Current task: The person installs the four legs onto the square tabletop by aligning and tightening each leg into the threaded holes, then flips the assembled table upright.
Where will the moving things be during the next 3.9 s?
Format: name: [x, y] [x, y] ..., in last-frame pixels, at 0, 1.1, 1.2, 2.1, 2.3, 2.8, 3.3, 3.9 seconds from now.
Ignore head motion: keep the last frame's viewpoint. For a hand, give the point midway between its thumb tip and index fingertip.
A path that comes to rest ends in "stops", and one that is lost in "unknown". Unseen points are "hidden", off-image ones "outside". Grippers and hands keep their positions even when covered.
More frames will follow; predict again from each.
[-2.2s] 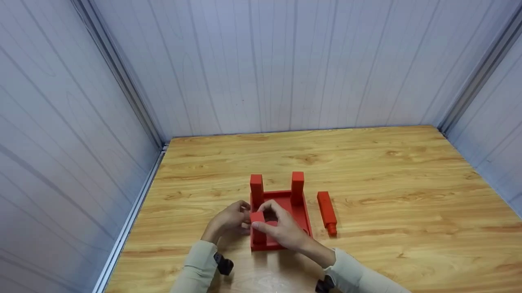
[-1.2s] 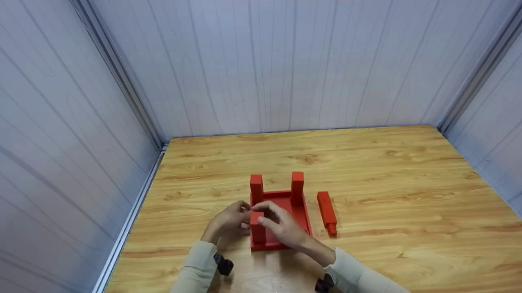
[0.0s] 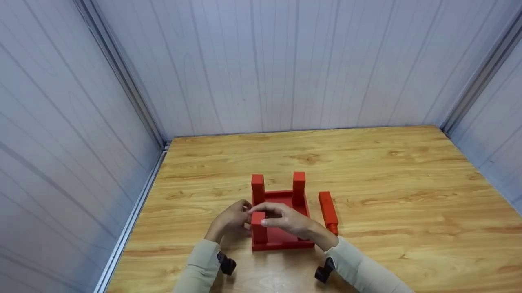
right hand: [252, 216] [253, 216] [253, 216] [256, 213] [260, 209] [272, 201] [288, 193] [307, 183]

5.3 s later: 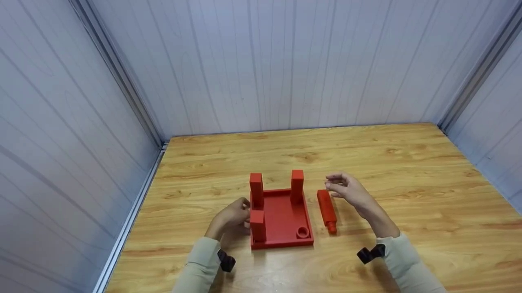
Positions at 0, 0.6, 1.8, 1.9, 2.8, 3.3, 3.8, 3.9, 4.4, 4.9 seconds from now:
red square table leg: [327, 210] [327, 210] [327, 210] [327, 210] [328, 210] [327, 207] [326, 203] [326, 202] [325, 200] [321, 200]
right hand: [324, 179] [324, 183] [321, 191] [321, 192] [322, 195] [325, 190] [325, 185] [325, 184] [325, 181] [321, 180]

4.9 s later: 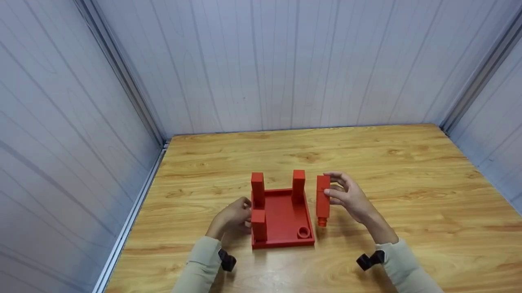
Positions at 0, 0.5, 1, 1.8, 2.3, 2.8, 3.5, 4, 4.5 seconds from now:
red square table leg: [323, 200] [317, 202] [311, 207] [305, 214] [305, 218] stops
right hand: [322, 180] [315, 183] [309, 191] [304, 200] [304, 206] [306, 209] [305, 209] stops

